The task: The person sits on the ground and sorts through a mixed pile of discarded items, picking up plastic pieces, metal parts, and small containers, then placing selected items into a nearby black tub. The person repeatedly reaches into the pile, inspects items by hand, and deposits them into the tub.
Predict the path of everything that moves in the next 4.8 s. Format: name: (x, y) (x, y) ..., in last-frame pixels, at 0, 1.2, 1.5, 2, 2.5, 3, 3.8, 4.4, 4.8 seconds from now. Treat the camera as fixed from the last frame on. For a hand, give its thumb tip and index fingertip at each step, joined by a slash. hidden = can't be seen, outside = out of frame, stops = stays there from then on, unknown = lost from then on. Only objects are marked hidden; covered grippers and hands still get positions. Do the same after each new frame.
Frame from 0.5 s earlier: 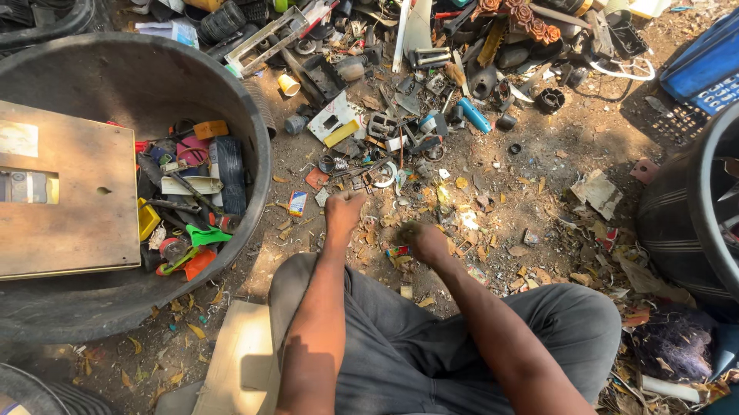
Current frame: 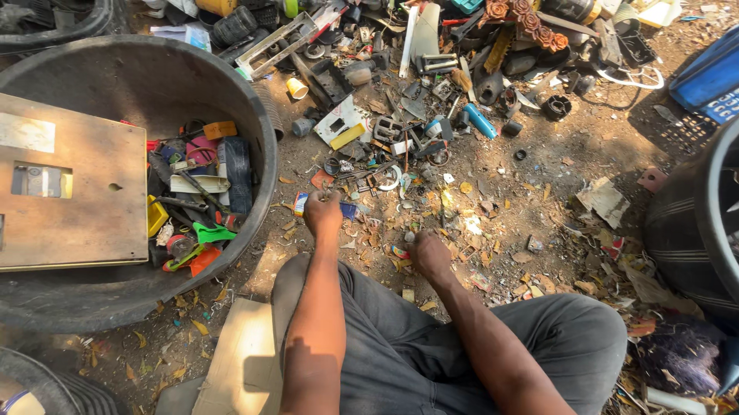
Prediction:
small blue plastic piece: (348, 210) (361, 197) (365, 192) (166, 152) stops
small off-white plastic scrap: hidden hidden hidden hidden (400, 201) (427, 201) hidden hidden hidden
left hand: (337, 195)/(331, 197) (415, 234)/(400, 222) (319, 200)/(310, 200) (323, 196)/(321, 200) (393, 207)/(392, 210) (359, 228)/(357, 226) (370, 201)/(372, 201) (360, 187)/(370, 200) (359, 193)/(362, 200)
right hand: (405, 245)/(416, 248) (417, 230)/(408, 232) (390, 188)/(376, 184) (355, 221)/(353, 216) (468, 214)/(470, 220) (438, 208)/(449, 191) (444, 203)/(438, 203) (408, 202)/(411, 200) (394, 173)/(398, 177)

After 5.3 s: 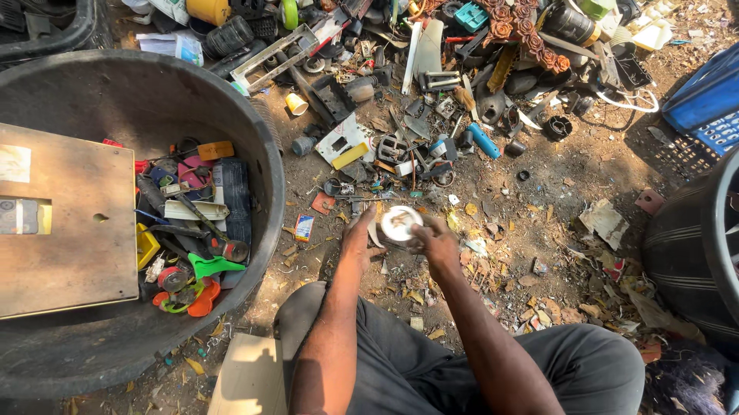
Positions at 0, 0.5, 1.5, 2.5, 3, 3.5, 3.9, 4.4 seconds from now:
white round plastic lid: (401, 222) (317, 222) (404, 239) (158, 243) stops
dark grey plastic frame part: (363, 209) (345, 213) hidden (139, 220) stops
curved grey plastic strip: (374, 234) hidden hidden (244, 186) hidden hidden hidden hidden
thin bent dark wire: hidden hidden hidden hidden hidden hidden (520, 232) (492, 229)
left hand: (370, 214)/(370, 215) (308, 219)/(297, 220) (423, 246)/(393, 240) (372, 249)/(372, 247) (371, 243)/(366, 238) (386, 265)/(386, 274) (390, 271)/(388, 271) (397, 256)/(387, 248)
right hand: (420, 229)/(426, 221) (351, 227)/(357, 211) (410, 265)/(429, 235) (400, 239)/(404, 239) (515, 225)/(514, 220) (479, 257)/(477, 252) (506, 236)/(501, 234) (482, 239)/(478, 234)

